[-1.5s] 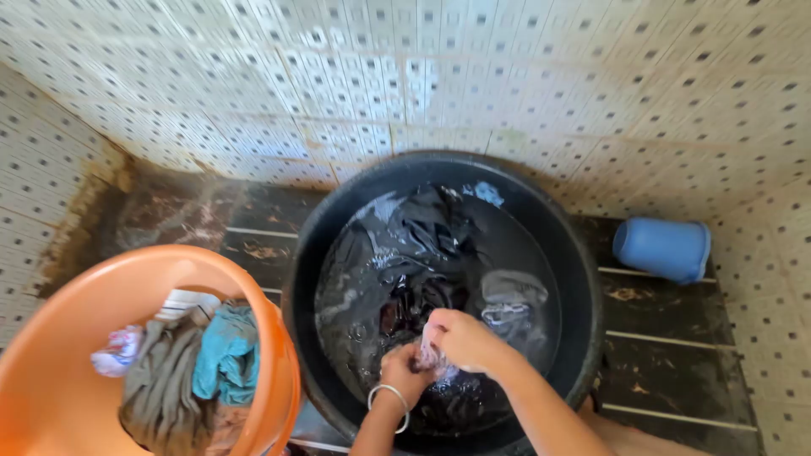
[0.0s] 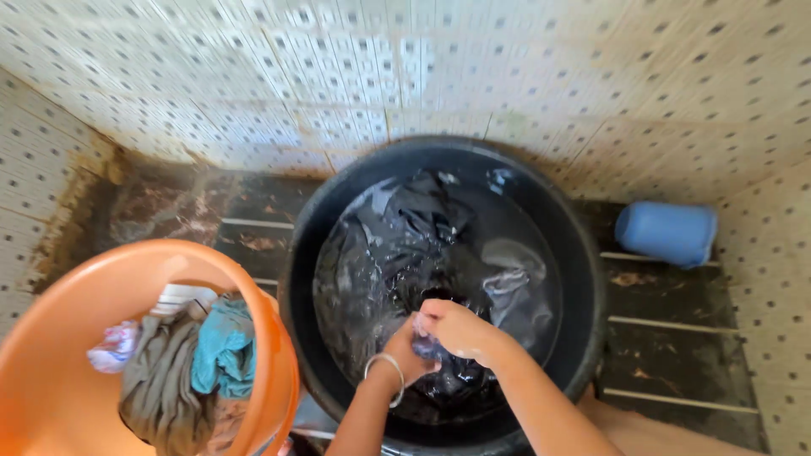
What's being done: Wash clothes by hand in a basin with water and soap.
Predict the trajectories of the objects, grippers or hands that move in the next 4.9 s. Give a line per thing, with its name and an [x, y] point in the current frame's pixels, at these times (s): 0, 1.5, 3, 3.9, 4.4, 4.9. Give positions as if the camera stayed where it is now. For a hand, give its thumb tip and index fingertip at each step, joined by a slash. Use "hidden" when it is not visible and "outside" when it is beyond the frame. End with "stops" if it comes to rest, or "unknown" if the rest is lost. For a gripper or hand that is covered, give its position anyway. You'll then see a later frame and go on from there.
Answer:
small pink patterned garment: [427, 342] hidden [197, 367] stops
grey garment with lettered band: [513, 281] [513, 281] [513, 281] [527, 283] [435, 370] [410, 380]
left hand: [441, 364]/[434, 322] [473, 269]/[463, 286] [259, 317]/[264, 309] [521, 364]/[515, 342] [382, 346]/[381, 336] [397, 310]/[396, 330]
right hand: [423, 322]/[423, 332] [464, 242]/[441, 268] [269, 327]/[256, 335] [526, 261]/[506, 244] [457, 372]/[457, 361] [419, 341]/[418, 316]

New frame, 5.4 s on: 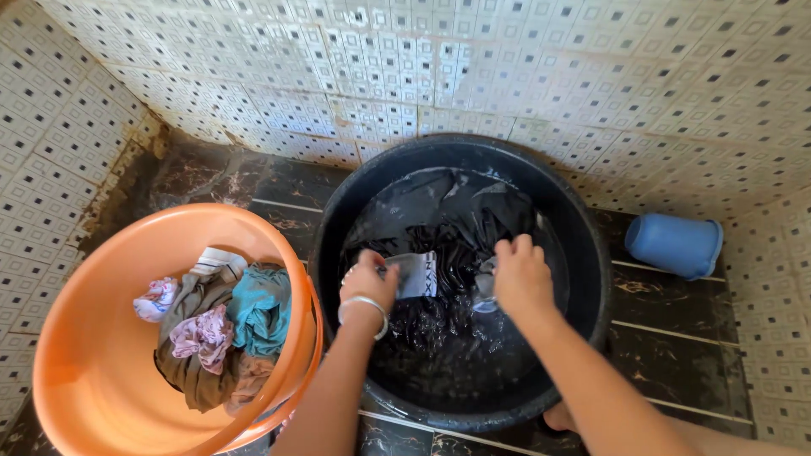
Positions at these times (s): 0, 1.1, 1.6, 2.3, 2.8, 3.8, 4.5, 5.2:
grey garment with lettered band: [416, 275] [446, 335] outside stops
large black garment: [444, 272] [469, 284] [592, 197] [510, 243] [486, 276] [447, 285] [464, 236] [437, 274]
left hand: [396, 265]/[379, 266] [449, 358]/[443, 308] [502, 315]/[456, 279] [461, 257]/[464, 258] [453, 226]/[472, 222] [423, 258]/[417, 221] [368, 194]/[374, 195] [411, 340]/[426, 294]
right hand: [497, 266]/[502, 254] [456, 237]/[450, 240] [731, 63]/[670, 69] [557, 246]/[588, 203] [498, 308]/[504, 295] [491, 370]/[498, 296] [519, 160]/[510, 129] [461, 339]/[443, 294]

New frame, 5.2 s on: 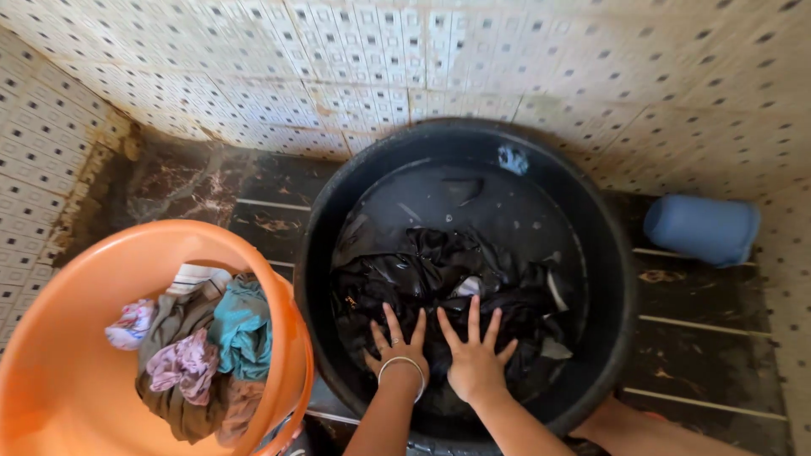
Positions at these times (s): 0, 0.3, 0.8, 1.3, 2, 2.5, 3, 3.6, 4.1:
large black garment: [431, 289] [429, 291] [431, 302] [425, 294] [428, 282] [429, 297] [428, 301] [491, 214] [483, 295]
left hand: [405, 366]/[421, 309] [406, 384]/[419, 340] [396, 335]/[392, 316] [384, 297]/[387, 289] [436, 350]/[425, 286] [424, 361]/[429, 345] [450, 360]/[417, 295] [485, 325]/[442, 268] [416, 239]/[416, 216]
right hand: [462, 361]/[439, 309] [470, 369]/[441, 334] [476, 325]/[464, 315] [460, 342]/[459, 298] [482, 310]/[462, 276] [462, 341]/[452, 337] [444, 296]/[433, 293] [635, 95]/[551, 107] [594, 301]/[582, 266]

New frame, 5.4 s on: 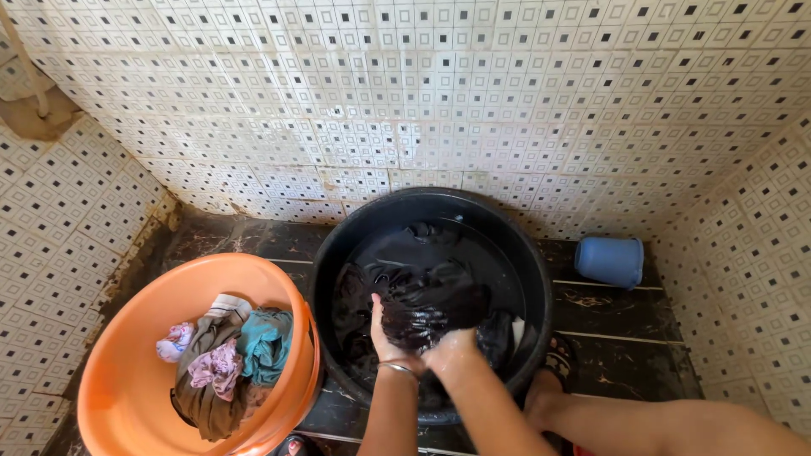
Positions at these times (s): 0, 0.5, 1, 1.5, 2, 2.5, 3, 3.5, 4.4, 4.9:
large black garment: [431, 314] [423, 311] [440, 341] [411, 333] [395, 328] [413, 333] [410, 325] [295, 313] [191, 381] [191, 381]
left hand: [373, 294]/[419, 282] [377, 279]/[387, 272] [462, 328]/[459, 304] [387, 296]/[408, 303] [431, 293]/[432, 303] [445, 310]/[432, 296] [414, 286]/[401, 280] [205, 324]/[244, 316] [401, 344]/[404, 336] [431, 373]/[426, 364]
right hand: [459, 286]/[426, 277] [460, 333]/[462, 325] [459, 308]/[415, 312] [426, 308]/[433, 302] [369, 378]/[370, 371] [372, 381]/[378, 375] [403, 390]/[409, 385] [294, 244]/[308, 260] [404, 343]/[400, 346] [469, 343]/[460, 333]

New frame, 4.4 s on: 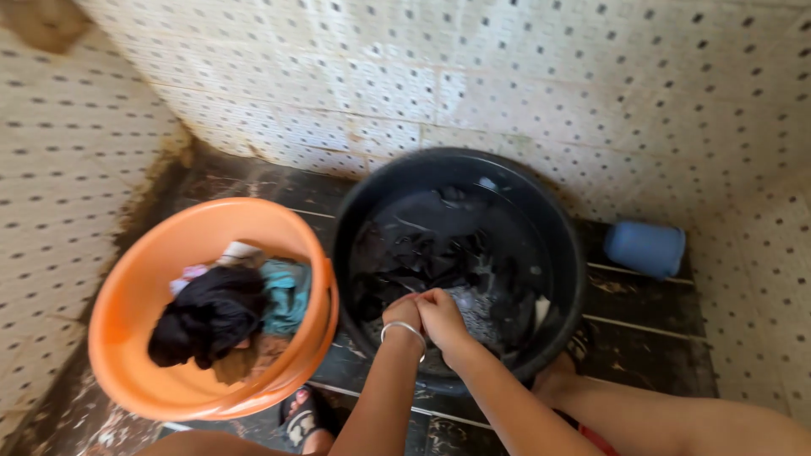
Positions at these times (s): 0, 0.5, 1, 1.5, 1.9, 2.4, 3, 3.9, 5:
navy blue garment: hidden hidden hidden hidden hidden hidden [460, 277] [429, 313] [479, 264]
left hand: [414, 298]/[417, 290] [439, 329]/[435, 321] [408, 295]/[389, 273] [441, 272]/[433, 244] [424, 350]/[430, 330] [418, 341]/[411, 338] [412, 280]/[403, 254] [381, 308]/[381, 282] [430, 273]/[418, 255]
right hand: [421, 297]/[416, 300] [485, 306]/[477, 295] [441, 364]/[438, 360] [462, 241]/[460, 242] [427, 211]/[412, 197] [427, 280]/[427, 267] [448, 344]/[451, 330] [434, 334]/[433, 330] [550, 255]/[547, 249]

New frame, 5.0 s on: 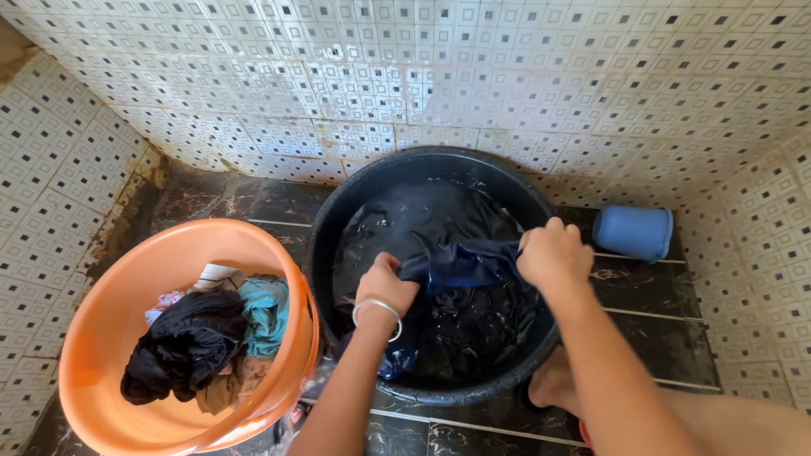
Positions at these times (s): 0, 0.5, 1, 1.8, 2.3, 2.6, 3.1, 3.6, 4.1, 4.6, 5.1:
navy blue garment: [456, 270] [433, 283] [415, 320] [401, 311] [445, 261] [457, 252] [426, 295] [413, 291] [420, 291] [424, 290] [409, 279]
left hand: [408, 283]/[395, 266] [397, 312]/[407, 276] [392, 310]/[392, 305] [373, 293]/[362, 304] [423, 302]/[402, 270] [396, 277]/[389, 248] [395, 267]/[417, 250] [364, 267]/[416, 265] [395, 257]/[395, 256] [434, 270]/[411, 228] [397, 233]/[410, 240]
right hand: [526, 254]/[522, 248] [402, 367]/[404, 309] [418, 353]/[404, 331] [438, 273]/[429, 273] [498, 202]/[470, 192] [540, 210]/[531, 195] [486, 262]/[425, 275] [461, 264]/[464, 262] [474, 251]/[456, 247] [451, 237]/[414, 254] [426, 243]/[423, 240]

